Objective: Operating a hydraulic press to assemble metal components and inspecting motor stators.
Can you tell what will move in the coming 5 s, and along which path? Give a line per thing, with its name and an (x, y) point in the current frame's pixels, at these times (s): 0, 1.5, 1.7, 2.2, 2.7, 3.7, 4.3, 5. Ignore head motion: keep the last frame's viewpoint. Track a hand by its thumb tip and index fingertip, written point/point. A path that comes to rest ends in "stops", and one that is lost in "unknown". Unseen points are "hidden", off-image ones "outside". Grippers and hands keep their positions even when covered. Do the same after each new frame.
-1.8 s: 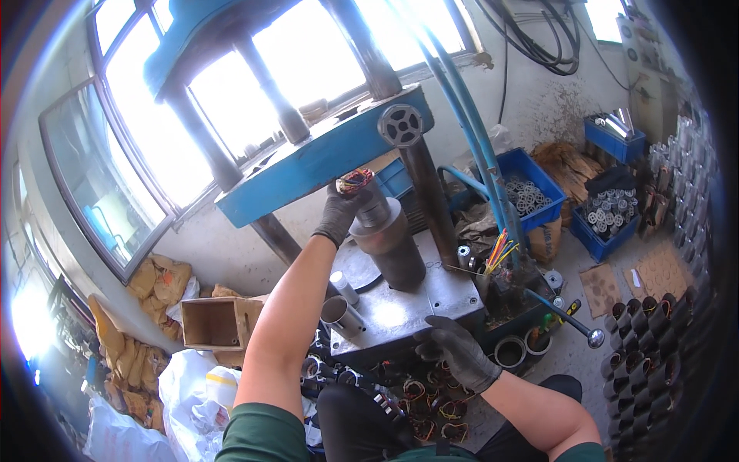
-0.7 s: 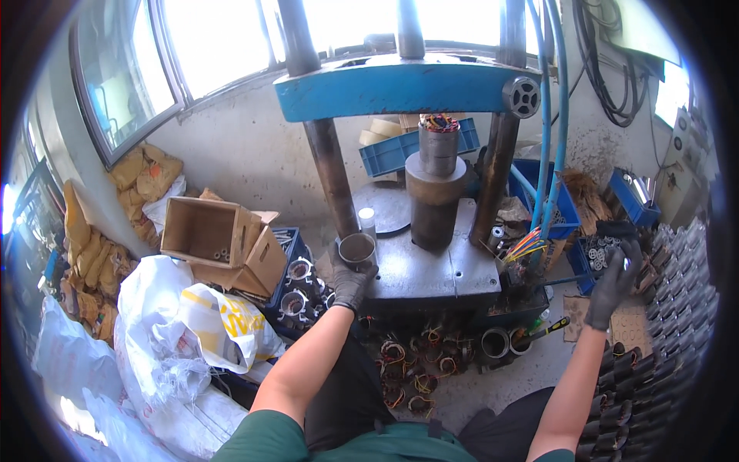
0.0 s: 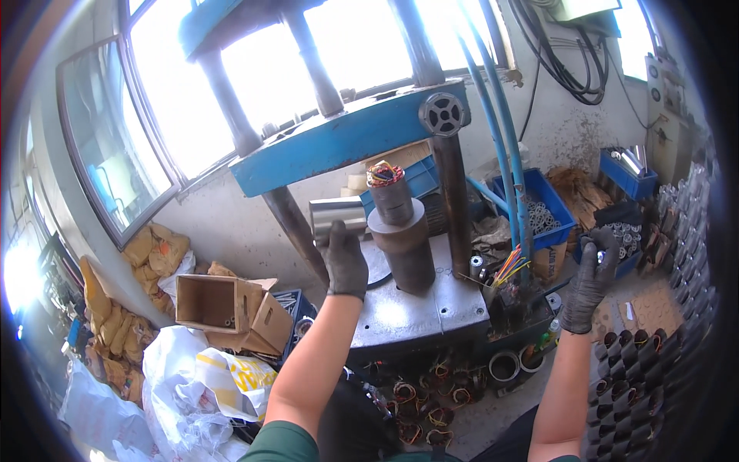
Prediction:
shiny steel motor housing sleeve: (337, 217) (381, 160) (378, 161) (378, 163) (374, 164) (373, 167) (377, 172) (379, 169)
blue press lever with metal knob: (563, 283) (571, 297) (568, 301) (559, 313) (557, 347) (557, 345) (549, 334) (558, 346)
left hand: (353, 231)/(344, 222) (390, 160)/(362, 146) (390, 161)/(363, 149) (410, 185)/(375, 168) (410, 184)/(382, 175) (413, 188)/(381, 170) stops
right hand: (592, 243)/(597, 230) (595, 253)/(595, 242) (587, 260)/(588, 247) (580, 300)/(579, 286) (561, 412)/(563, 407) (564, 406)/(565, 402) (572, 377)/(566, 364) (558, 409)/(564, 398)

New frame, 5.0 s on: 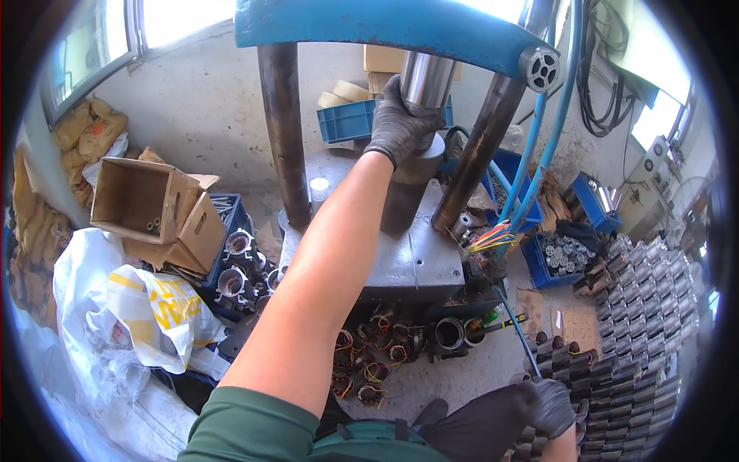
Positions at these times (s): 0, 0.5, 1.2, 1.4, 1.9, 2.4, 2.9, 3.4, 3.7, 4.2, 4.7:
shiny steel motor housing sleeve: (426, 81) (420, 90) (419, 101) (418, 102) (419, 108) (418, 111) (418, 112) (418, 113) (415, 107) (410, 131) (362, 230)
gray cylindrical press mandrel: (423, 140) (423, 140) (423, 140) (423, 140) (423, 140) (423, 140) (423, 140) (423, 140) (423, 140) (407, 204) (389, 268)
blue press lever with metal knob: (520, 331) (519, 332) (524, 323) (523, 329) (525, 328) (525, 327) (526, 327) (531, 315) (546, 277) (543, 271) (545, 322)
left hand: (439, 121)/(407, 84) (439, 113)/(407, 86) (438, 108)/(408, 92) (437, 109)/(406, 93) (437, 110)/(407, 100) (435, 111)/(407, 99) (435, 111)/(407, 99) (436, 112)/(408, 96) (438, 114)/(402, 82) (432, 163)/(395, 124) (362, 242)/(376, 224)
right hand: (520, 394)/(527, 385) (521, 389)/(525, 387) (535, 379)/(534, 368) (532, 386)/(531, 376) (535, 382)/(533, 372) (535, 382)/(534, 370) (535, 381)/(534, 371) (564, 342)/(562, 330) (597, 230)/(595, 221) (578, 217)/(584, 223) (489, 350)/(501, 315)

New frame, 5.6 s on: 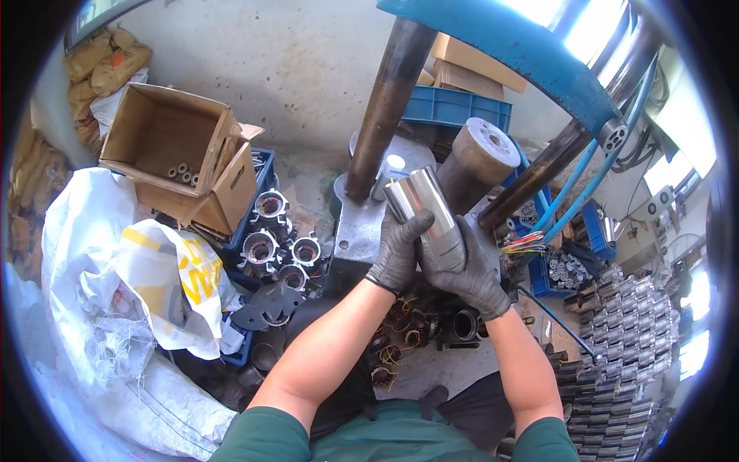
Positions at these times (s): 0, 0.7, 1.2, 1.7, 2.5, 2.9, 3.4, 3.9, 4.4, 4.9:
shiny steel motor housing sleeve: (419, 204) (420, 194) (467, 228) (514, 332) outside outside hidden hidden hidden hidden
wound stator with colored wires: hidden hidden (469, 226) (516, 333) outside outside hidden hidden hidden hidden
gray cylindrical press mandrel: (445, 251) (531, 154) (508, 138) stops
left hand: (429, 216)/(426, 192) (421, 201)/(421, 186) (477, 266)/(462, 207) (458, 291)/(451, 288) (425, 343)/(437, 333) (424, 343)/(434, 332) (446, 323)/(453, 309) (449, 260)/(446, 245) (466, 263)/(461, 247) (467, 259)/(460, 246)
right hand: (426, 278)/(457, 216) (508, 170)/(540, 148) (499, 219)/(500, 201) (523, 344)/(522, 334) outside outside outside (463, 352)/(458, 341) (406, 332)/(407, 314) (406, 335)/(412, 314)

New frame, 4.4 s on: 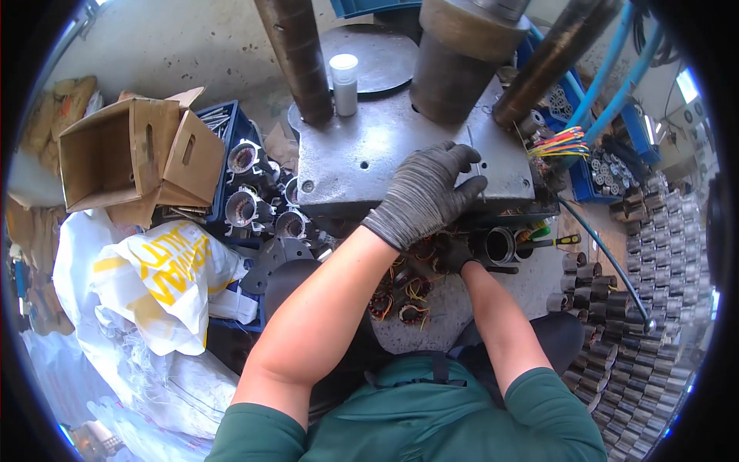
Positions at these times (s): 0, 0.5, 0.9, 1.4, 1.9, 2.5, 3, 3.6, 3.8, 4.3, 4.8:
wound stator with red coils: hidden (434, 255) (481, 247) (515, 226) (508, 222) (519, 229) (506, 229) (518, 230) (512, 234) (502, 236) (488, 239)
left hand: (478, 180)/(469, 158) (480, 175)/(469, 155) (485, 188)/(473, 158) (502, 262)/(505, 182) (500, 259)/(491, 178) (500, 269)/(500, 183) (507, 252)/(487, 196) (507, 239)/(513, 198) (502, 246)/(520, 218) (503, 243)/(503, 203) (476, 224)/(476, 198)
right hand: (436, 256)/(435, 234) (433, 264)/(438, 237) (494, 252)/(493, 215) (547, 233)/(525, 194) (552, 231)/(537, 191) (545, 251)/(549, 201) (515, 240)/(509, 199) (544, 223)/(504, 201) (535, 235)/(496, 205) (506, 248)/(493, 202) (485, 268)/(488, 202)

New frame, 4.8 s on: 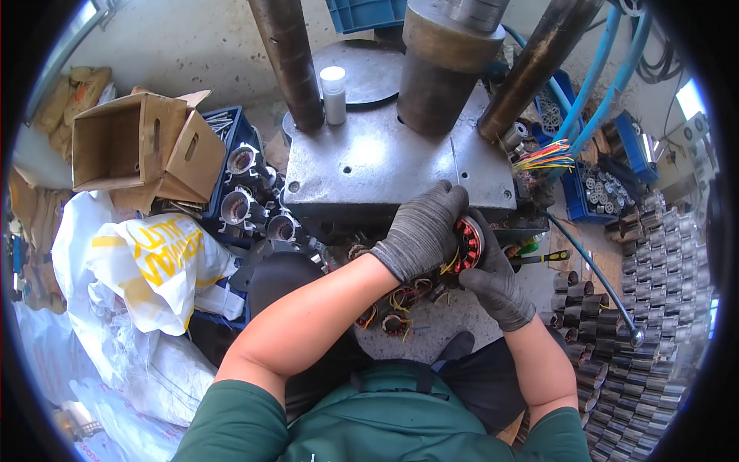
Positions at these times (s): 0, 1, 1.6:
wound stator with red coils: (464, 245) (483, 254) (483, 256)
left hand: (453, 231)/(455, 206) (460, 290)/(499, 233) (463, 284)/(492, 247)
right hand: (457, 271)/(465, 210) (504, 246)/(474, 229) (532, 230)/(479, 223)

